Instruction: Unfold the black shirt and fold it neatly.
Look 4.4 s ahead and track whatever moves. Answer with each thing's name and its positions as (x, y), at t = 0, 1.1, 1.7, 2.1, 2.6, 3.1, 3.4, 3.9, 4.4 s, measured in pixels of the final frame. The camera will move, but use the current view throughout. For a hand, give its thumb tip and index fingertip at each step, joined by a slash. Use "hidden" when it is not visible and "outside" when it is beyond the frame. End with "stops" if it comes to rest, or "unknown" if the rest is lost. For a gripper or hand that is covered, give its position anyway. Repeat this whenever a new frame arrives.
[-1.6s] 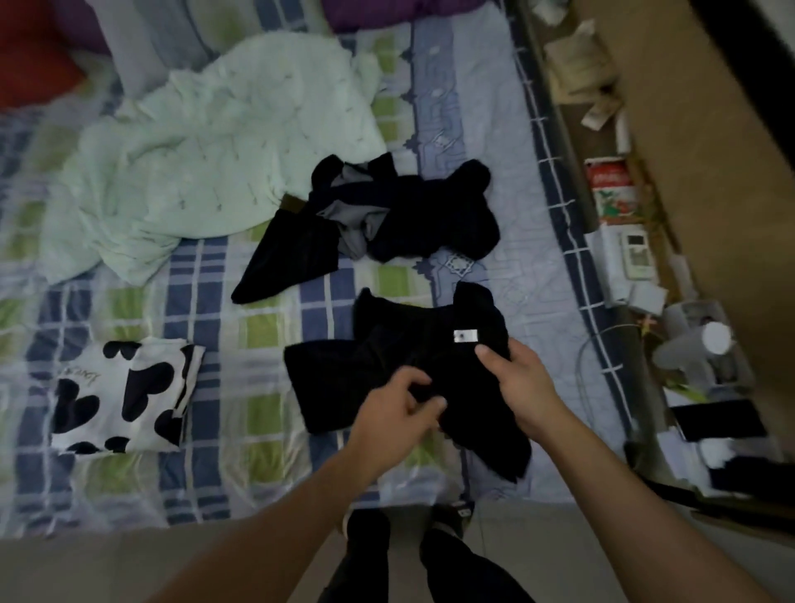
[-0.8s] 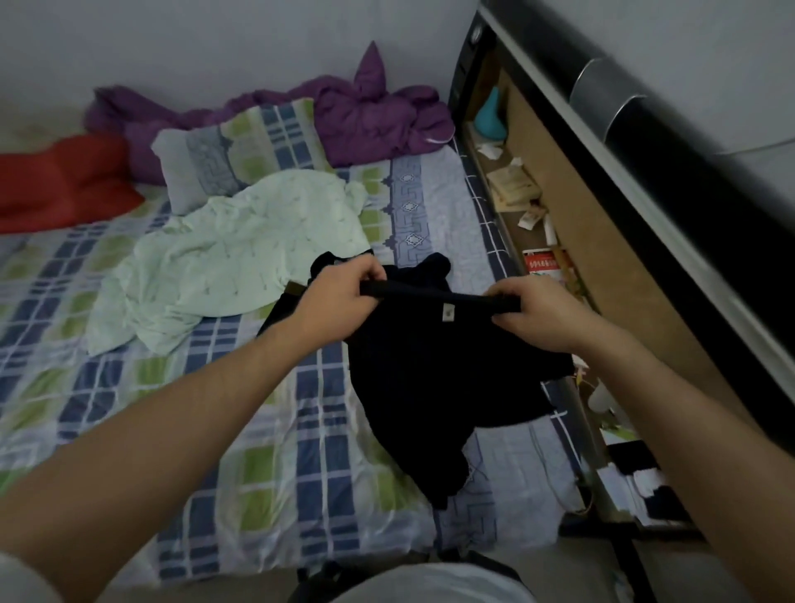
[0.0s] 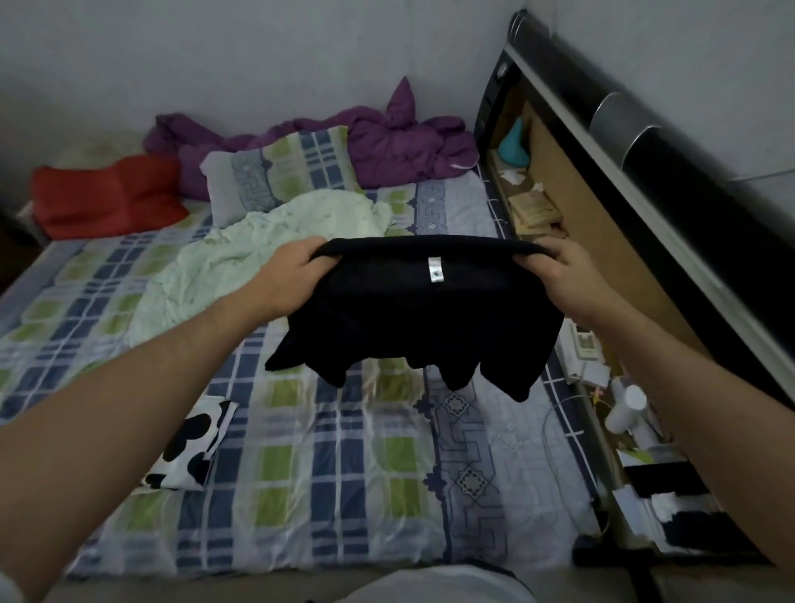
black shirt with white neck label: (422, 311) outside outside (381, 465) (387, 432) (389, 438) (388, 437) (383, 429) (375, 428)
left hand: (334, 255)/(334, 265) outside outside (300, 417)/(289, 415) (324, 371)/(315, 377) (334, 364)/(328, 379) (325, 405)/(325, 412) (303, 445)/(299, 449) (263, 434)/(252, 443)
right hand: (516, 257)/(514, 270) outside outside (443, 395)/(446, 401) (425, 355)/(433, 358) (425, 357)/(437, 359) (441, 382)/(449, 388) (354, 421)/(353, 406) (340, 419)/(346, 413)

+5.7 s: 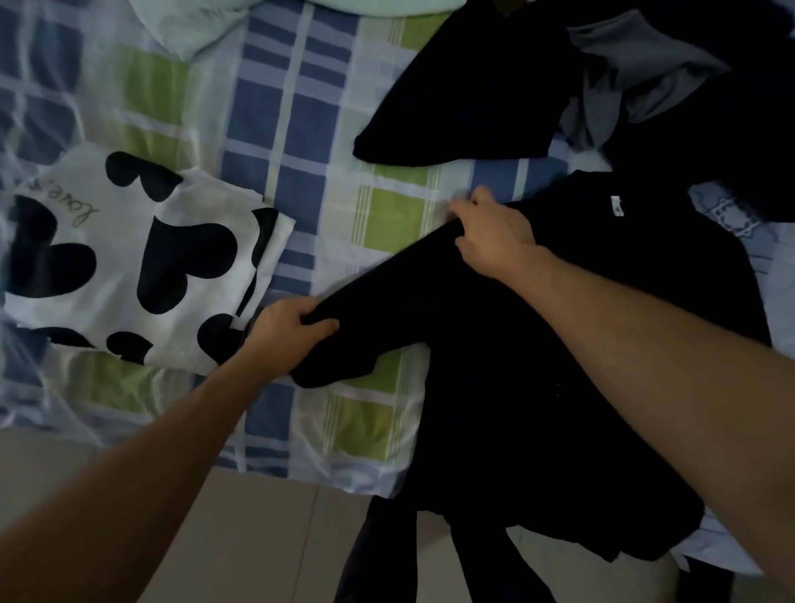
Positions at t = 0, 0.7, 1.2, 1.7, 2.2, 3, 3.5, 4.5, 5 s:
black shirt with white neck label: (571, 367) (565, 362) (587, 355) (591, 356) (571, 359) (564, 362) (589, 362) (573, 364) (573, 363)
left hand: (335, 323)/(329, 326) (336, 327)/(321, 321) (298, 298)/(289, 288) (319, 292)/(282, 277) (276, 267)/(271, 274) (292, 235)/(298, 231) (306, 248)/(324, 263) (500, 335)/(491, 319) (456, 271)/(433, 282)
right hand: (461, 233)/(459, 211) (424, 287)/(424, 273) (464, 304)/(461, 289) (474, 301)/(471, 300) (469, 205)/(458, 200) (474, 196)/(485, 198) (465, 296)/(462, 284) (594, 257)/(601, 252) (567, 256)/(571, 257)

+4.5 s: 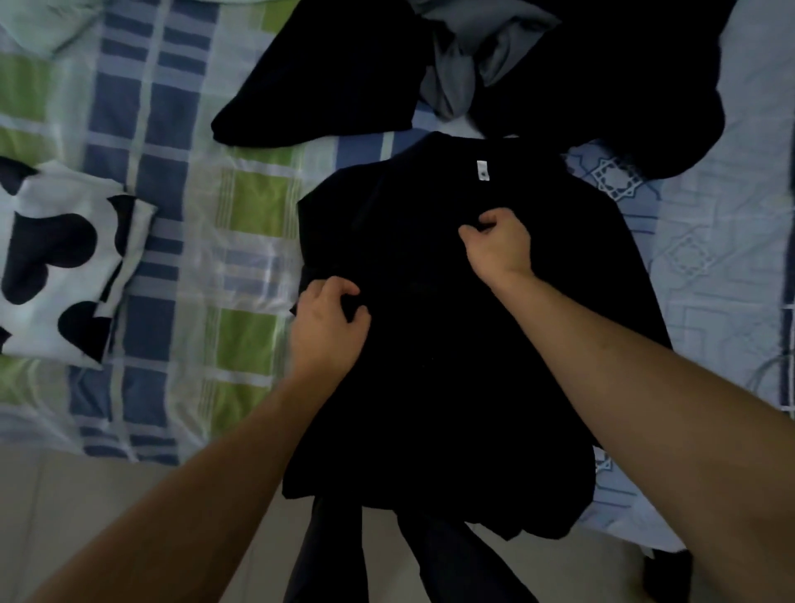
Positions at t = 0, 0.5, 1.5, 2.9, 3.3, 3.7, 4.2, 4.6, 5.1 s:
black shirt with white neck label: (447, 336) (450, 335) (444, 328) (447, 331) (445, 330) (452, 326) (467, 329) (472, 341) (484, 346)
left hand: (364, 309)/(356, 293) (314, 247)/(306, 261) (315, 186)/(321, 200) (322, 260)/(314, 270) (317, 188)/(322, 194) (329, 276)/(314, 260) (380, 260)/(363, 233) (584, 282)/(594, 238) (596, 265)/(598, 209)
right hand: (465, 226)/(479, 221) (437, 226)/(446, 228) (456, 192)/(455, 204) (428, 235)/(432, 231) (430, 270)/(431, 266) (391, 341)/(387, 304) (561, 354)/(579, 327) (642, 380)/(645, 379) (753, 354)/(755, 362)

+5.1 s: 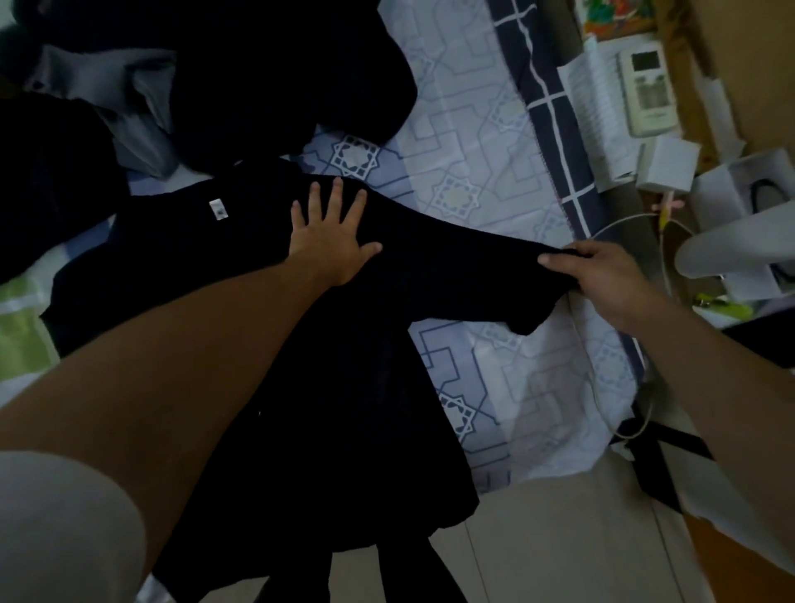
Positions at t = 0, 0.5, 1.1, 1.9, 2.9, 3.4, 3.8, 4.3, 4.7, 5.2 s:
black shirt with white neck label: (298, 373) (285, 375) (273, 377) (266, 371) (272, 369) (272, 434) (264, 486) (201, 411) (247, 336) (242, 338)
left hand: (379, 243)/(358, 189) (360, 193)/(362, 225) (330, 241)/(320, 234) (270, 337)/(251, 298) (220, 571)/(206, 553) outside outside outside (29, 314)/(53, 307) (199, 349)/(177, 309)
right hand: (538, 262)/(547, 268) (337, 303)/(351, 287) (362, 281)/(360, 252) (362, 289)/(355, 247) (454, 501)/(459, 483) (500, 549)/(498, 543) outside/(494, 593) (414, 310)/(403, 335) (365, 201)/(352, 216) (270, 276)/(269, 246)

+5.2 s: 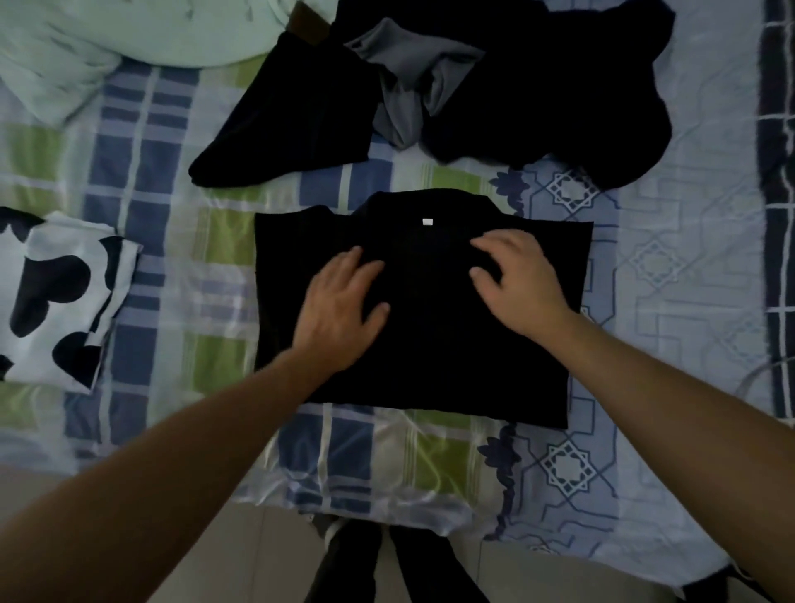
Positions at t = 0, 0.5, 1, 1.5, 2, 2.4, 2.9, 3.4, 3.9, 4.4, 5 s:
black shirt with white neck label: (420, 311) (412, 307) (403, 309) (410, 307) (306, 318) (303, 306) (315, 298) (312, 298) (319, 311) (176, 366) outside
left hand: (384, 305)/(376, 264) (404, 336)/(399, 292) (484, 420)/(484, 357) (525, 401)/(538, 345) (337, 363)/(342, 355) (258, 380)/(244, 379) (316, 364)/(310, 324) (301, 350)/(277, 316) (311, 368)/(309, 363) (132, 384)/(162, 382) outside
right hand: (474, 269)/(476, 242) (481, 261)/(494, 217) (543, 274)/(560, 275) (549, 264)/(551, 256) (346, 220)/(347, 206) (303, 295)/(307, 266) (352, 320)/(368, 277) (375, 357)/(404, 317) (367, 377)/(384, 363) (261, 326)/(260, 317) outside

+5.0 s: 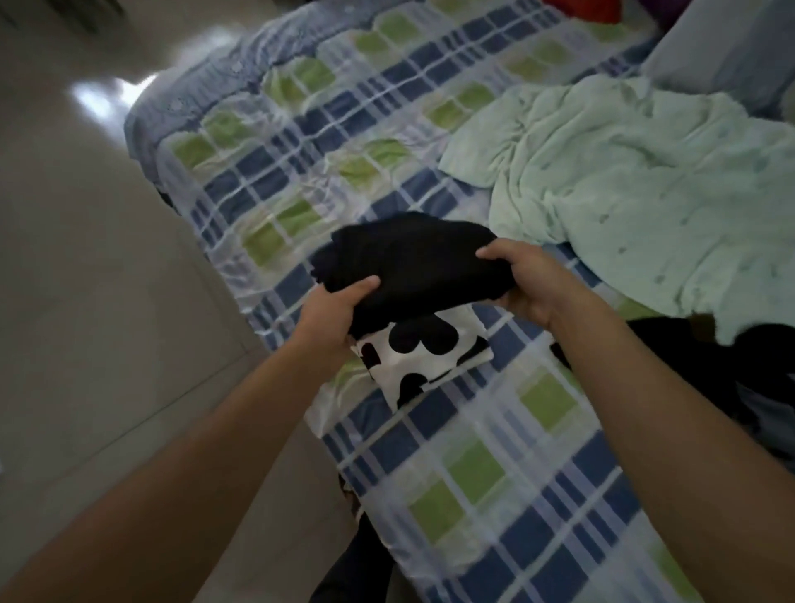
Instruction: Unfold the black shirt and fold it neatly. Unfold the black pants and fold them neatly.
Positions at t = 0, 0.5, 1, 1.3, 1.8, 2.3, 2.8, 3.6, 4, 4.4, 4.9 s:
black shirt with white neck label: (412, 267) (396, 315) (402, 313) (407, 315) (413, 305) stops
black pants with brown trim: (665, 354) (665, 354) (665, 354) (665, 354) (665, 354) (671, 378) (717, 539) outside outside outside outside
left hand: (377, 279)/(365, 277) (402, 366)/(385, 365) (403, 373)/(391, 378) (432, 406)/(424, 428) (591, 434)/(591, 401) (596, 383)/(609, 370) (637, 570)/(647, 591) outside outside outside unknown
right hand: (476, 255)/(467, 254) (461, 339)/(456, 335) (466, 341)/(475, 334) (520, 395)/(524, 393) (644, 564)/(672, 547) (613, 562)/(664, 533) (642, 557)/(661, 546) outside outside unknown

